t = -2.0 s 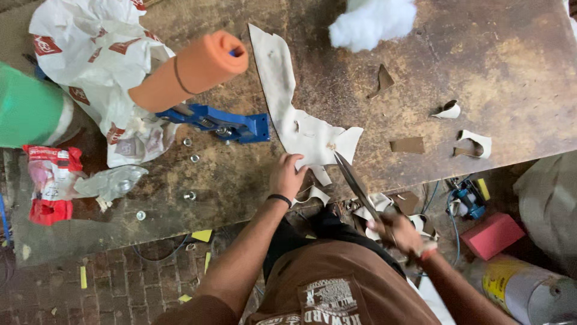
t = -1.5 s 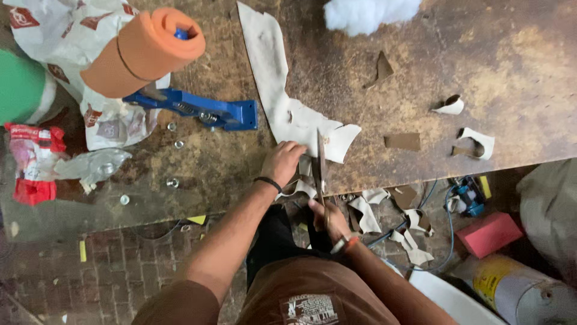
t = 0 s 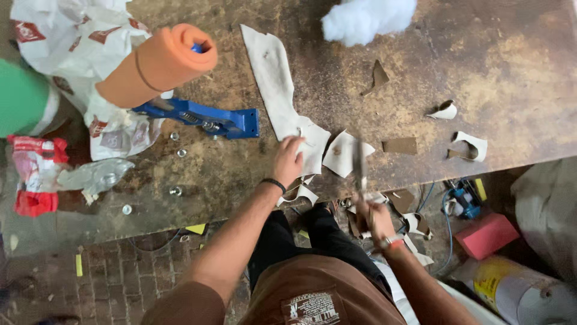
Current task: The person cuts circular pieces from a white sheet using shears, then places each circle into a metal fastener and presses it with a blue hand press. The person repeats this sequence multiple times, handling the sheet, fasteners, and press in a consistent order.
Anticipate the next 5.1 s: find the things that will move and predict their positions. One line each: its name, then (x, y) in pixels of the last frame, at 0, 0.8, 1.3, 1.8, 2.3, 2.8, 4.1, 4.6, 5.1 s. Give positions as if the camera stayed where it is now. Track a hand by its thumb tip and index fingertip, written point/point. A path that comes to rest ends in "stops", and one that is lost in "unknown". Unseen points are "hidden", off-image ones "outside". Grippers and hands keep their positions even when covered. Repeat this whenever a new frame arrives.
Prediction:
large metal shears: (362, 185) (388, 202) (359, 208) (367, 215) (375, 209) (342, 218) (334, 167) (331, 170) (346, 155)
long white leather sheet: (281, 104) (284, 115) (284, 115) (284, 112) (284, 112) (284, 91) (320, 106) (320, 104) (317, 102)
angular white leather offcut: (343, 153) (501, 176) hidden hidden hidden hidden hidden hidden hidden
left hand: (304, 154)/(306, 139) (307, 187)/(308, 177) (304, 172)/(301, 158) (311, 193)/(308, 189) (327, 195)/(328, 191) (313, 119)/(310, 118) (341, 129)/(338, 127) stops
right hand: (355, 199)/(358, 215) (384, 218)/(386, 232) (362, 226)/(369, 237) (366, 237)/(373, 250) (372, 224)/(378, 240) (348, 245)/(355, 250) (314, 170)/(312, 182) (312, 171)/(308, 186) (327, 159)/(321, 173)

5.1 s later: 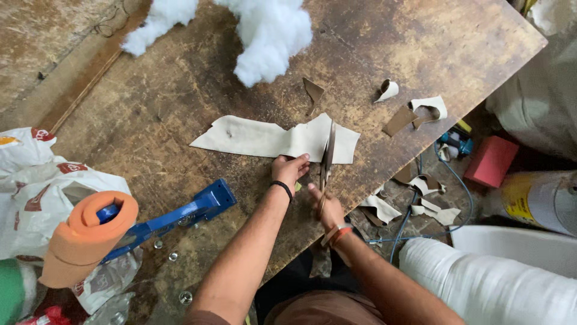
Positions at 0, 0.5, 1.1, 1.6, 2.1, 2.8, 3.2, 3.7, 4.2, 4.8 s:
large metal shears: (325, 172) (330, 156) (375, 201) (369, 187) (375, 178) (371, 204) (365, 197) (370, 185) (340, 145) (344, 191)
long white leather sheet: (272, 140) (268, 140) (249, 135) stops
small white leather piece: hidden (346, 144) (341, 140) (350, 146) (353, 142) (322, 167) (326, 171) (328, 182) (326, 196) (291, 150)
left hand: (308, 153)/(303, 152) (300, 153)/(295, 151) (344, 144)/(330, 139) (353, 150)/(344, 142) (358, 153)/(352, 139) (324, 170)/(322, 154) (329, 177)/(325, 171) (334, 186)/(325, 177) (326, 191)/(321, 182) (288, 155)/(290, 147)
right hand: (310, 184)/(312, 199) (315, 174)/(321, 188) (372, 224)/(378, 236) (363, 217)/(364, 218) (371, 211)/(371, 220) (393, 251)/(391, 242) (376, 242)/(384, 239) (374, 224)/(377, 224) (336, 184)/(336, 181) (350, 235)/(352, 225)

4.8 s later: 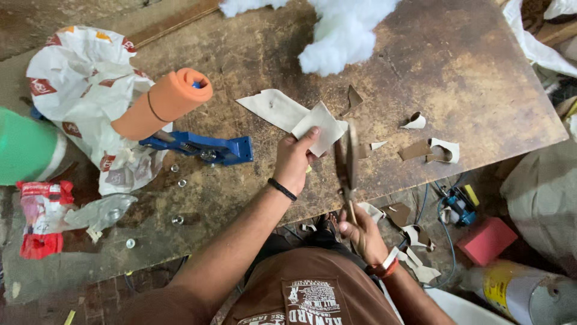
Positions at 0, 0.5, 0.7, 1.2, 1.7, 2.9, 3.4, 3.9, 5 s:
large metal shears: (347, 185) (355, 184) (360, 188) (359, 192) (359, 200) (353, 195) (357, 193) (351, 193) (351, 196)
small white leather piece: (320, 128) (330, 134) (330, 132) (327, 143) (318, 134) (327, 145) (317, 141) (317, 134) (318, 143)
left hand: (316, 132)/(319, 129) (334, 136)/(332, 137) (331, 132)/(329, 134) (332, 145)/(330, 142) (320, 138)/(317, 131) (333, 149)/(331, 140) (321, 137)/(323, 133) (323, 138)/(323, 136) (324, 144)/(326, 140)
right hand: (338, 222)/(342, 218) (345, 219)/(349, 221) (354, 225)/(357, 227) (356, 227)/(358, 225) (358, 233)/(364, 233) (352, 228)/(355, 223) (357, 226)/(363, 227) (351, 231)/(356, 227) (353, 231)/(359, 231)

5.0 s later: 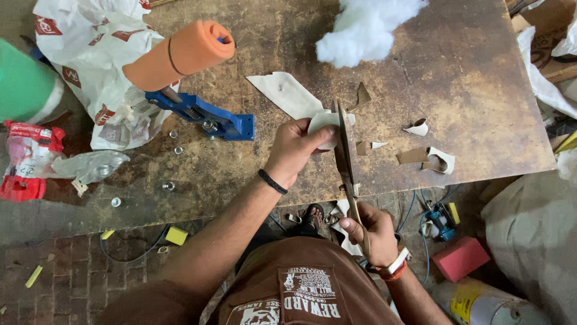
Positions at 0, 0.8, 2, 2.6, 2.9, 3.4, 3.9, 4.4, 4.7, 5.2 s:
large metal shears: (348, 183) (348, 187) (344, 183) (303, 147) stops
small white leather piece: (324, 129) (323, 131) (293, 137) (209, 175) (185, 186) (202, 189) (202, 175) stops
small metal fastener cap: (179, 151) (179, 151) (179, 151) (179, 151) (179, 151) (179, 151) (179, 151) (175, 154) (185, 170) (185, 171)
left hand: (330, 131)/(332, 128) (328, 134)/(329, 131) (293, 143)/(297, 137) (171, 195)/(179, 189) (184, 191)/(181, 181) (200, 188)/(197, 183) (197, 164)/(197, 163) (197, 158)/(199, 157) (201, 174)/(200, 165) (203, 174)/(203, 167)
right hand: (342, 221)/(347, 223) (343, 224)/(347, 226) (341, 205)/(348, 214) (312, 175)/(316, 163) (238, 193)/(243, 184) (207, 188)/(213, 187) (208, 173)/(211, 173) (204, 174)/(210, 177) stops

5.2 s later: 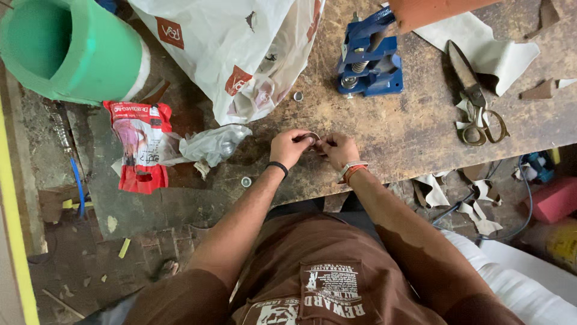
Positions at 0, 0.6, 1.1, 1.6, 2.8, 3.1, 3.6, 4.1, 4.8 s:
left hand: (313, 139)/(309, 131) (312, 141)/(313, 135) (313, 140)/(315, 134) (314, 142)/(315, 135) (308, 142)/(311, 138) (313, 145)/(306, 143) (310, 147)/(308, 146) (313, 155)/(310, 144) (320, 151)/(311, 147)
right hand: (317, 140)/(318, 142) (319, 143)/(317, 142) (317, 139)/(318, 140) (315, 142)/(314, 137) (313, 142)/(315, 137) (321, 148)/(318, 137) (317, 146)/(317, 145) (321, 149)/(320, 147) (325, 152)/(318, 143)

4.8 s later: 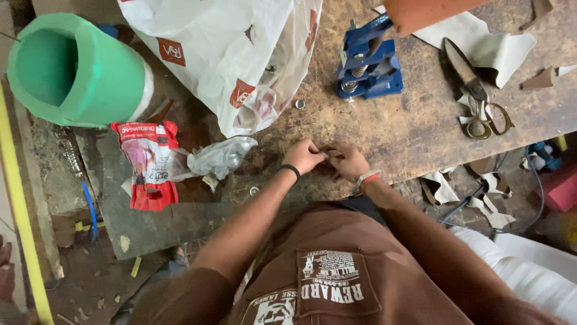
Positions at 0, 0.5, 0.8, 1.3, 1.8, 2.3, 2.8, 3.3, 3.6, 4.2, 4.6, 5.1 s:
round metal die: (327, 159) hidden hidden hidden (332, 161) (330, 154) (342, 155) (341, 158) (341, 158) (344, 155) (355, 158) (355, 161)
small metal fastener back: hidden hidden hidden hidden hidden hidden hidden hidden hidden (304, 122) (330, 101) hidden
white plastic bag with red logos: (233, 54) (233, 54) (233, 54) (233, 54) (233, 54) (233, 54) (233, 54) (233, 33) (228, 32) (231, 43) stops
left hand: (325, 156)/(315, 153) (323, 157)/(317, 149) (327, 158)/(318, 150) (331, 154)/(320, 148) (330, 151)/(323, 151) (297, 168)/(297, 165) (280, 132)/(280, 126) (268, 64)/(256, 64) (267, 55)/(254, 56) (301, 123)/(301, 120) (328, 104)/(326, 103) (341, 96)/(348, 85)
right hand: (330, 157)/(323, 148) (324, 157)/(323, 147) (325, 162)/(320, 149) (328, 149)/(320, 145) (330, 147)/(324, 143) (328, 152)/(319, 147) (347, 151)/(335, 145) (341, 156)/(332, 151) (342, 156)/(333, 151) (347, 154)/(337, 147) (356, 154)/(348, 148) (358, 159)/(347, 153)

